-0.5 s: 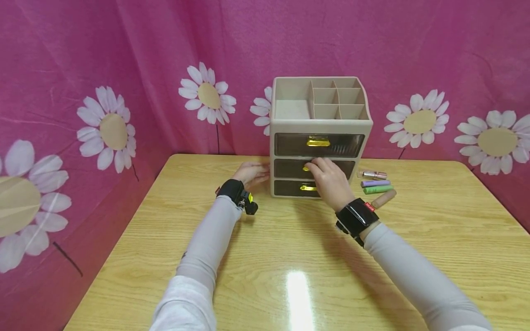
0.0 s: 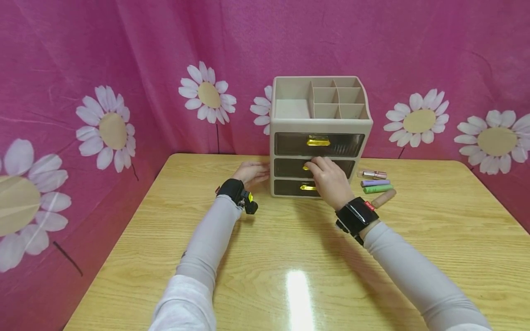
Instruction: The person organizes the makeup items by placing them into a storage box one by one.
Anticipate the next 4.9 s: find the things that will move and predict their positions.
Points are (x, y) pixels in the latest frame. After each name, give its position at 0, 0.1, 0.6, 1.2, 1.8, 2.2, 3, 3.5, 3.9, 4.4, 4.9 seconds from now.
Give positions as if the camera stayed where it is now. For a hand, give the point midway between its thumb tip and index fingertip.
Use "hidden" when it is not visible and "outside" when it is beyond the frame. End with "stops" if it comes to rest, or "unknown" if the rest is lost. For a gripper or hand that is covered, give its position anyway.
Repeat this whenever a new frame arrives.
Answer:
smoky drawer with gold handle: (310, 188) (310, 188) (310, 188) (309, 188) (310, 189) (310, 190) (312, 205) (312, 213) stops
right hand: (311, 169) (309, 169) (305, 186) (308, 188) (307, 186) (309, 190) (311, 208) (311, 217) (312, 220) (311, 223) (328, 214)

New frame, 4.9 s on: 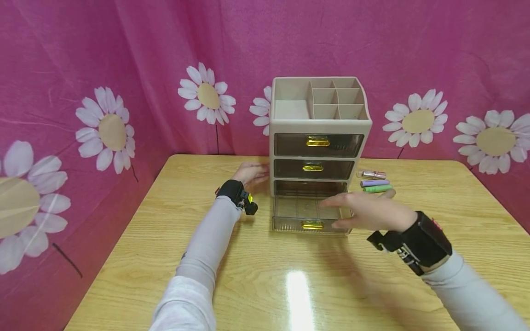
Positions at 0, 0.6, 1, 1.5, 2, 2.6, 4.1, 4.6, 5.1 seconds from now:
beige makeup tube: (389, 194) (389, 194) (389, 194) (379, 200) (377, 199) (375, 183) (292, 203) (290, 207) (289, 206)
right hand: (328, 214) (372, 184) (373, 197) (372, 200) (372, 201) (372, 187) (300, 200) (295, 206) (295, 205)

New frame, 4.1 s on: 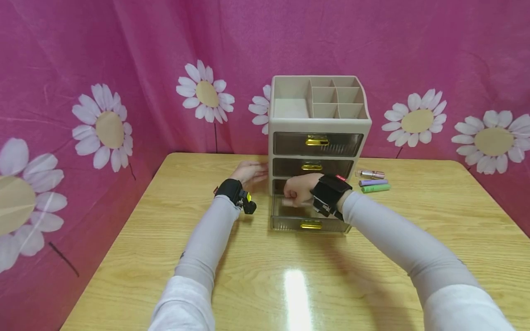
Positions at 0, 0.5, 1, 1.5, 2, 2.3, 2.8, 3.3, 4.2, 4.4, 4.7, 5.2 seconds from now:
right hand: (299, 200) (293, 205) (294, 204) (289, 201) (304, 185) (346, 171) (375, 169) (372, 186) (368, 190) (367, 191) (367, 190) (372, 184)

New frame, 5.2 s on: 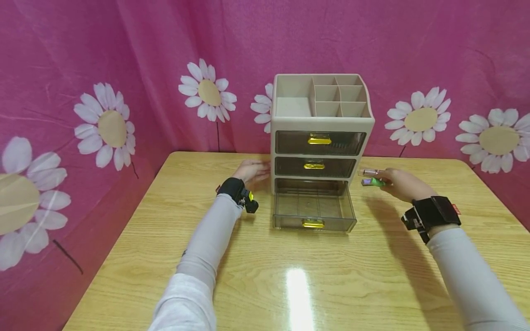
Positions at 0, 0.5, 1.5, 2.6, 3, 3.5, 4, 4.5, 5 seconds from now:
green makeup tube: (378, 183) (350, 177) (294, 188) (290, 200) (291, 200) (293, 201) (298, 202) stops
right hand: (375, 184) (348, 180) (296, 190) (294, 199) (295, 199) (295, 199) (312, 184) (369, 159) (375, 171)

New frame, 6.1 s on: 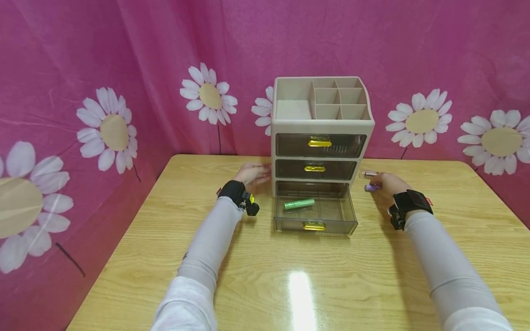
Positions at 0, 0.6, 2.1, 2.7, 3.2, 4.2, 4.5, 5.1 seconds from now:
purple makeup tube: (373, 188) (374, 184) (308, 187) (295, 202) (292, 208) (293, 210) (298, 209) (303, 217)
right hand: (373, 187) (371, 185) (309, 188) (301, 202) (301, 204) (298, 207) (298, 205) (304, 183)

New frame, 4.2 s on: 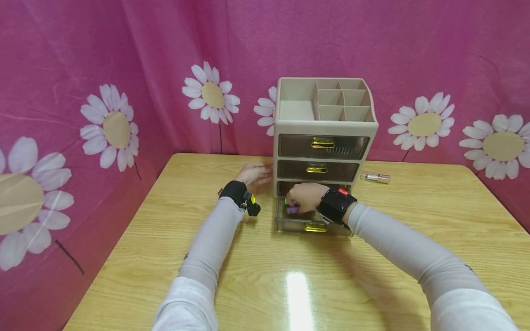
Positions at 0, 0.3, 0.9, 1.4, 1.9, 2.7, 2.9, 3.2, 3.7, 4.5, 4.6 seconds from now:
purple makeup tube: (294, 211) (299, 210) (304, 218) stops
clear and rose-gold lipstick: (378, 177) (378, 177) (378, 177) (378, 177) (378, 177) (378, 177) (375, 175) (375, 174) (374, 177) (400, 155) (410, 147)
right hand: (299, 208) (300, 206) (307, 184) (373, 154) (377, 162) (373, 174) (371, 175) (372, 175) (372, 179) (391, 158) (395, 152)

